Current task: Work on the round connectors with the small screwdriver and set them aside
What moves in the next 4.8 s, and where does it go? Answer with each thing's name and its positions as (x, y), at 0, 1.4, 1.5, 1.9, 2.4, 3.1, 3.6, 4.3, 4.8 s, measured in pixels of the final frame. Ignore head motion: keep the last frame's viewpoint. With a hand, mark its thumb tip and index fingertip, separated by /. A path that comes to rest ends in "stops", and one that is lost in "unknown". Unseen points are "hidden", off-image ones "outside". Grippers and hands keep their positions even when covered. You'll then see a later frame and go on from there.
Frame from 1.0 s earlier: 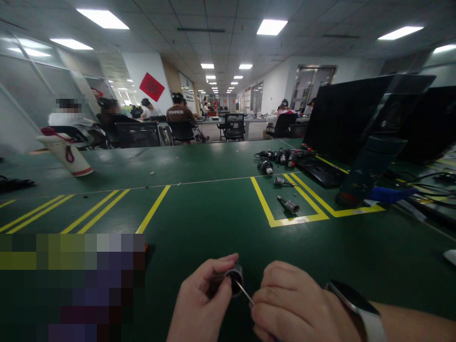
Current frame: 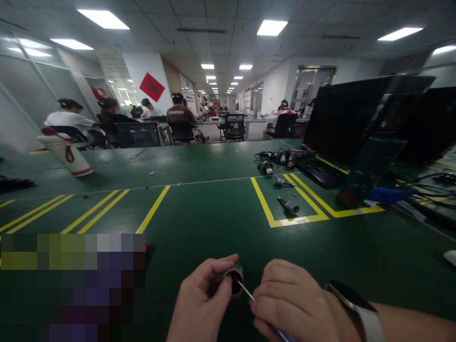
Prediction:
small screwdriver with purple handle: (254, 300) (257, 299) (258, 299) (258, 301) (259, 303) (258, 301) (250, 306) (265, 247) (264, 239)
round metal connector: (234, 279) (234, 284) (234, 284) (235, 284) (235, 284) (236, 285) (236, 285) (237, 266) (230, 261)
left hand: (236, 274)/(239, 268) (238, 274)/(243, 268) (239, 275)/(244, 269) (240, 276)/(244, 268) (240, 278)/(244, 269) (238, 279)/(243, 271) (238, 281)/(241, 277) (242, 267)/(236, 255) (236, 262)/(229, 246)
right hand: (258, 322)/(255, 326) (260, 310)/(250, 319) (260, 311)/(250, 318) (263, 318)/(254, 324) (261, 318)/(252, 329) (263, 318)/(251, 326) (250, 336)/(251, 334) (260, 245)/(257, 252) (265, 230)/(261, 238)

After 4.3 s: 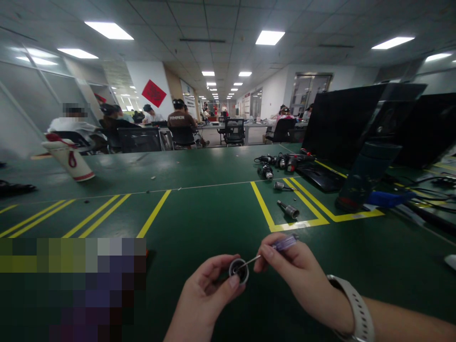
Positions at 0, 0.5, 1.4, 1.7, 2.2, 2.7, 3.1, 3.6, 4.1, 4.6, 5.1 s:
small screwdriver with purple handle: (266, 252) (265, 243) (273, 280) (272, 275) (266, 260) (267, 298) (272, 287) (248, 302) (257, 299) (251, 298) (262, 294)
round metal connector: (239, 272) (232, 266) (232, 271) (234, 274) (232, 275) (230, 276) (232, 279) (231, 275) (228, 274) (229, 270) (227, 266)
left hand: (243, 272)/(238, 260) (238, 267)/(230, 251) (237, 274)/(233, 253) (238, 278)/(235, 257) (237, 277)/(235, 258) (233, 271)/(233, 260) (231, 277)/(235, 262) (234, 279)/(233, 259) (231, 272)/(231, 258) (234, 279)/(233, 264) (231, 267)/(228, 252)
right hand: (261, 250)/(258, 257) (266, 235)/(262, 243) (268, 285)/(257, 293) (264, 278)/(257, 289) (255, 258)/(253, 266) (263, 298)/(248, 297) (265, 289)/(252, 294) (253, 321)/(243, 326) (261, 307)/(241, 305) (256, 313)/(241, 320) (261, 295)/(241, 297)

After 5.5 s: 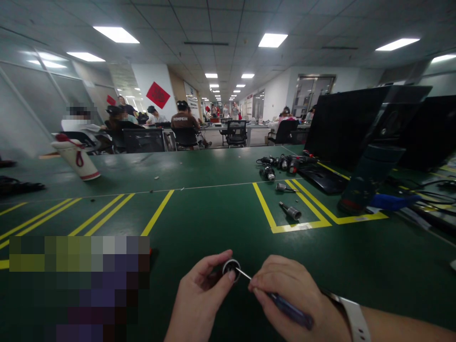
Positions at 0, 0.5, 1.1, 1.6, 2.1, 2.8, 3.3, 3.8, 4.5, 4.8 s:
small screwdriver with purple handle: (268, 292) (263, 298) (255, 297) (260, 300) (263, 300) (266, 307) (267, 311) stops
left hand: (237, 270)/(232, 254) (233, 268)/(233, 259) (234, 268)/(235, 259) (236, 272)/(236, 262) (234, 274)/(237, 259) (232, 277)/(236, 258) (234, 274)/(235, 266) stops
right hand: (262, 293)/(247, 297) (261, 297)/(247, 306) (259, 301)/(246, 312) (259, 300)/(247, 310) (260, 303)/(248, 312) (258, 305)/(246, 318) (258, 306)/(248, 322) (258, 305)/(250, 324) stops

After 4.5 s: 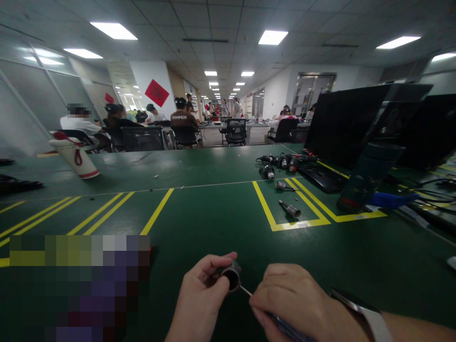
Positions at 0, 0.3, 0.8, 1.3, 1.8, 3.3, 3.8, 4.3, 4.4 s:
small screwdriver with purple handle: (266, 309) (265, 308) (263, 300) (275, 272) (273, 278) hidden (312, 195) (274, 264) (271, 270)
round metal connector: (231, 276) (232, 275) (231, 277) (232, 268) (236, 268) (235, 269) (229, 257) stops
left hand: (234, 273)/(234, 266) (235, 273)/(233, 265) (235, 273)/(233, 267) (236, 271)/(236, 252) (240, 273)/(237, 252) (234, 278)/(236, 259) (231, 261)/(228, 243) (233, 263)/(229, 244) (233, 265)/(229, 245)
right hand: (258, 305)/(249, 322) (259, 303)/(251, 322) (257, 301)/(251, 318) (265, 272)/(260, 288) (263, 277)/(261, 294) unknown

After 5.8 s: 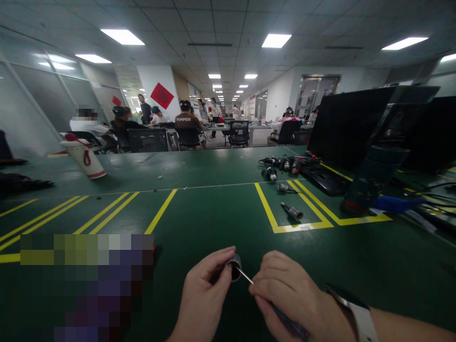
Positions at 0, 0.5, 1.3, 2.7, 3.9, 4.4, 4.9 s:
small screwdriver with purple handle: (265, 295) (265, 299) (265, 300) (261, 302) (275, 276) (254, 258) (251, 260)
round metal connector: (233, 268) (235, 272) (235, 273) (235, 272) (231, 263) (244, 274) (244, 278)
left hand: (234, 265)/(239, 254) (235, 266)/(241, 256) (237, 268)/(242, 255) (236, 270)/(242, 257) (232, 260)/(234, 247) (249, 275)/(244, 256) (253, 282)/(247, 262)
right hand: (264, 298)/(248, 307) (269, 298)/(250, 310) (268, 301)/(251, 314) (263, 304)/(250, 319) (272, 280)/(255, 279) (254, 271)/(244, 269) (253, 277)/(241, 274)

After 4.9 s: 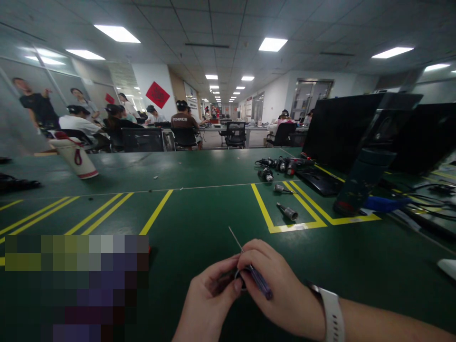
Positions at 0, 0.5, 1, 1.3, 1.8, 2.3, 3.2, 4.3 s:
small screwdriver with purple handle: (247, 259) (275, 278) (273, 282) (250, 257) (260, 228) (320, 202) (285, 207) (260, 243)
round metal connector: (240, 277) (236, 268) (238, 270) (239, 269) (258, 240) (315, 206) stops
round metal connector: (288, 212) (288, 212) (288, 212) (288, 212) (288, 212) (288, 212) (281, 214) (230, 256)
left hand: (249, 281)/(244, 262) (240, 270)/(235, 253) (241, 274)/(236, 256) (242, 273)/(234, 253) (238, 270)/(230, 250) (244, 278)/(237, 261) (242, 278)/(241, 264) (226, 286)/(248, 268)
right hand: (249, 276)/(238, 274) (270, 265)/(272, 299) (267, 274)/(269, 303) (248, 302)/(244, 272) (262, 251)/(253, 237) (313, 208)/(310, 203) (276, 217)/(276, 215) (258, 256)/(253, 239)

